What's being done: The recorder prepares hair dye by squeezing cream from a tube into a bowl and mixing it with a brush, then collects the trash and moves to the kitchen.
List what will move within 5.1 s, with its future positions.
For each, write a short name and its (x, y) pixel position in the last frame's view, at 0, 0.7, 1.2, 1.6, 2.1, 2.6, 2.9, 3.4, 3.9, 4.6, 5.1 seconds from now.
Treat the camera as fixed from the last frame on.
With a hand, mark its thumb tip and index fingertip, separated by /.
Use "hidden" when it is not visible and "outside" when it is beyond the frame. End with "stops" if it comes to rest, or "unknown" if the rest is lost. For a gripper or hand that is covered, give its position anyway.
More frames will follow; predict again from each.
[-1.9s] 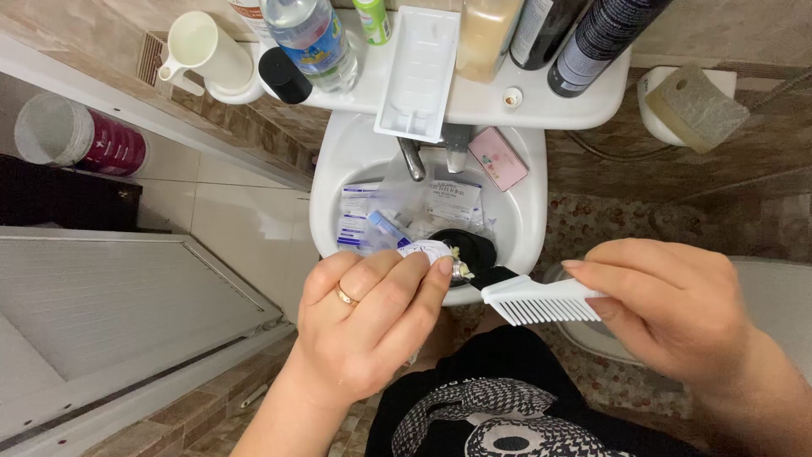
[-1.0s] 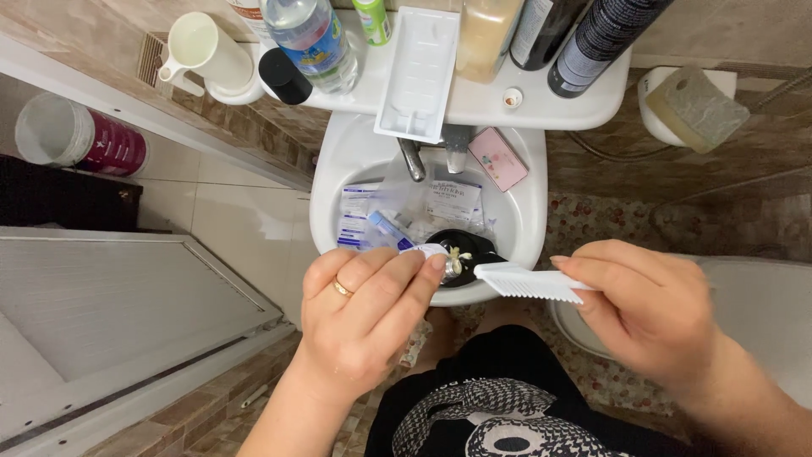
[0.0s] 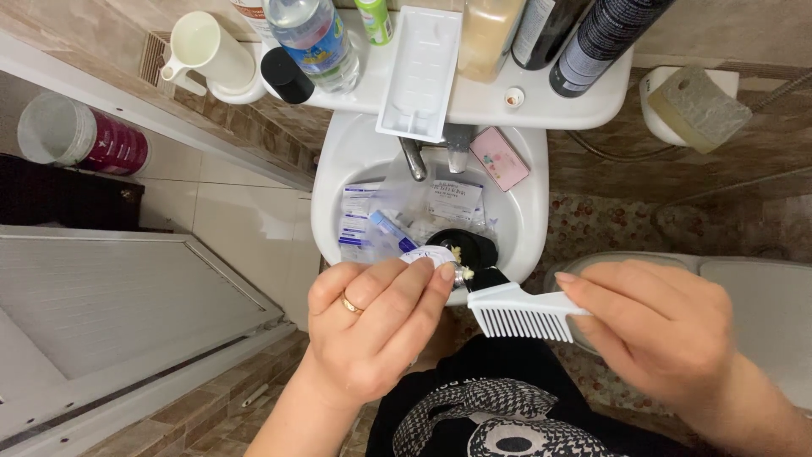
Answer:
white dye brush with comb and black bristles: (533, 311) (526, 289) (555, 247) (547, 253) (539, 256) (531, 244) (544, 245) (478, 252) (458, 253) stops
squeezed white and purple tube: (433, 259) (436, 256) (463, 273) (477, 277) (471, 269) (448, 247) (446, 247) (398, 251) (353, 258) (376, 189) (415, 65)
left hand: (443, 277)/(447, 276) (425, 271)/(433, 263) (441, 281)/(452, 265) (458, 277)/(468, 268) (461, 274)/(463, 265) (446, 263)/(449, 251) (436, 270)/(440, 251) (374, 240)/(369, 236) (359, 245)/(364, 248) (351, 166)/(346, 173) (345, 169)/(355, 182)
right hand: (580, 300)/(567, 283) (562, 285)/(554, 273) (539, 284)/(531, 274) (540, 287)/(531, 276) (532, 283)/(529, 277) (530, 279)/(523, 276) (546, 277)/(540, 275) (492, 265)/(497, 266) (477, 261)/(482, 253) (481, 263)/(479, 249) (479, 265)/(477, 248)

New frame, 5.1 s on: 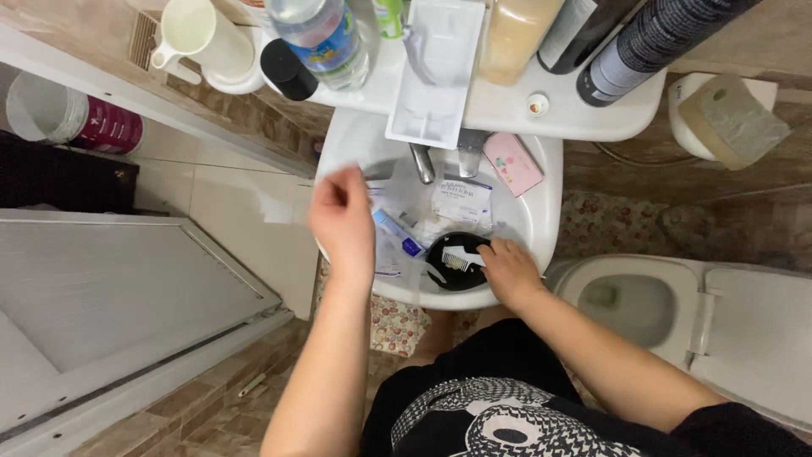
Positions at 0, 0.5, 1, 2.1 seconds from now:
light blue tube: (396, 231) (389, 223) (379, 218) (313, 248)
left hand: (351, 170)/(361, 184) (405, 232)/(390, 241) (390, 223)/(380, 227) (339, 267)/(347, 242)
right hand: (485, 267)/(483, 249) (470, 265)/(465, 258) (561, 194)/(494, 185) (346, 201)/(358, 230)

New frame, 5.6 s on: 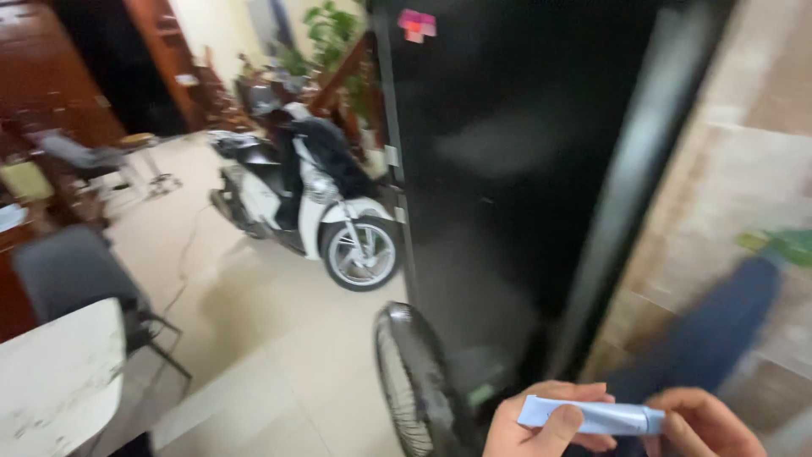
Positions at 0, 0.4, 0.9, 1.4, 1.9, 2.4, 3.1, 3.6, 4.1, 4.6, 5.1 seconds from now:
light blue tube: (584, 416) outside outside outside outside outside outside outside outside outside outside
small light blue cap: (655, 421) outside outside outside outside outside hidden hidden hidden outside outside
left hand: (581, 406)/(601, 392) outside outside outside outside outside outside outside outside outside outside

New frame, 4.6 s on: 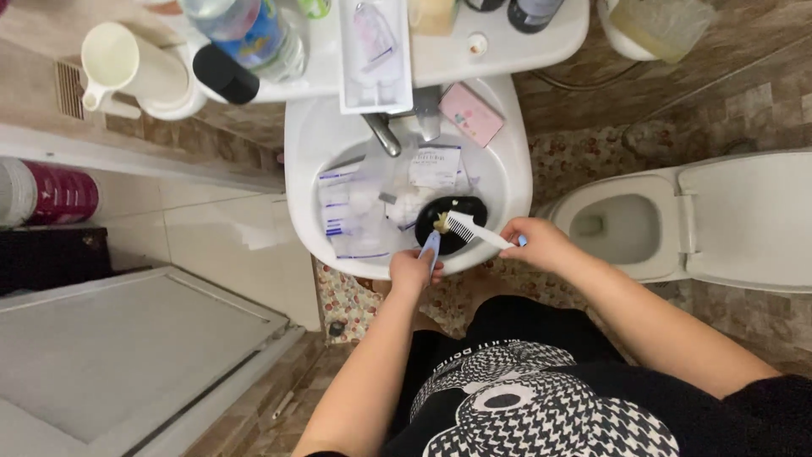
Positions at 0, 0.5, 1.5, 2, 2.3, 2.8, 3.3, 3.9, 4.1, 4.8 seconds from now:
white dye brush with comb and black bristles: (473, 230) (486, 220) (490, 228) (491, 229) (487, 229) (484, 229) (482, 230) (483, 231) (480, 231) (456, 231)
light blue tube: (430, 251) (431, 240) (425, 230) (428, 255) (424, 241) (421, 234) (425, 229) stops
small light blue cap: (521, 241) (541, 236) (537, 254) (537, 256) (533, 255) (530, 256) (529, 256) (529, 256) (526, 255) (505, 244)
left hand: (432, 251)/(427, 256) (440, 246)/(434, 250) (424, 234)/(420, 235) (450, 258)/(439, 254) (425, 236)/(423, 239) (420, 234)/(413, 238) (427, 231)/(419, 239) (423, 227)/(413, 235) stops
right hand: (501, 257)/(504, 240) (517, 253)/(518, 237) (515, 265)/(516, 254) (514, 266)/(515, 255) (511, 268)/(512, 256) (509, 266)/(510, 254) (508, 267)/(509, 254) (506, 268)/(505, 258) (503, 267)/(502, 259) (488, 257)/(488, 253)

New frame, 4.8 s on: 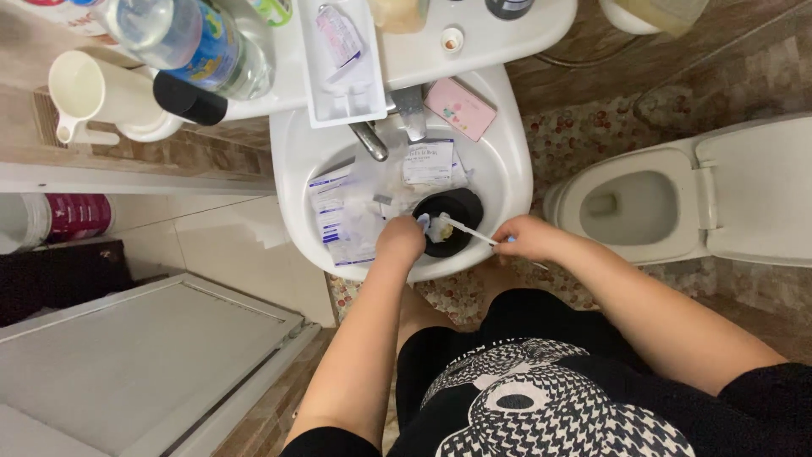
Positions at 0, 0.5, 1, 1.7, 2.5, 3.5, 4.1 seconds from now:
white dye brush with comb and black bristles: (459, 227) (465, 232) (466, 231) (459, 229) (474, 215) stops
light blue tube: (422, 223) (413, 236) (422, 248) (427, 262) (441, 244) (454, 252) (452, 256)
small light blue cap: (510, 239) hidden hidden hidden (468, 257) hidden hidden
left hand: (419, 227)/(412, 236) (413, 240)/(407, 239) (424, 246)/(425, 251) (435, 251)/(432, 250) (452, 269)/(448, 271) (459, 274)/(461, 278) (460, 277)/(461, 283)
right hand: (494, 253)/(493, 248) (500, 240)/(497, 228) (484, 211)/(494, 213) (470, 207)/(470, 207) (448, 271)/(453, 265) (443, 254)/(453, 252) (434, 251)/(447, 254)

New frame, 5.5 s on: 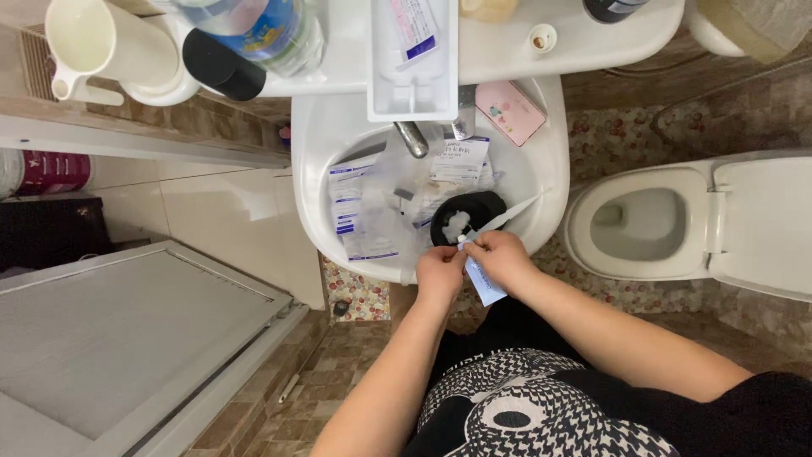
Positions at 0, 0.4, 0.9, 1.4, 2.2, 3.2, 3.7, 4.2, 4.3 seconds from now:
white dye brush with comb and black bristles: (500, 220) (500, 220) (500, 220) (474, 230) (471, 233) (476, 227) stops
light blue tube: (481, 275) (478, 273) (469, 274) (450, 284) (444, 291) (452, 286) (461, 273) (482, 300) (485, 299)
small light blue cap: hidden hidden hidden hidden hidden hidden (511, 231) (509, 248) (505, 258)
left hand: (463, 249)/(455, 250) (465, 251)/(460, 254) (457, 251)/(452, 253) (443, 260)/(441, 255) (435, 269)/(435, 265) (443, 264)/(441, 260) (459, 261)/(462, 250) (479, 281)/(484, 271) (478, 288)/(483, 276)
right hand: (466, 245)/(471, 250) (466, 248)/(470, 255) (478, 235)/(483, 236) (505, 215)/(509, 218) (495, 227)/(507, 241) (500, 233)/(505, 229) (513, 235)/(497, 215) (508, 260)/(498, 231) (501, 273)/(492, 242)

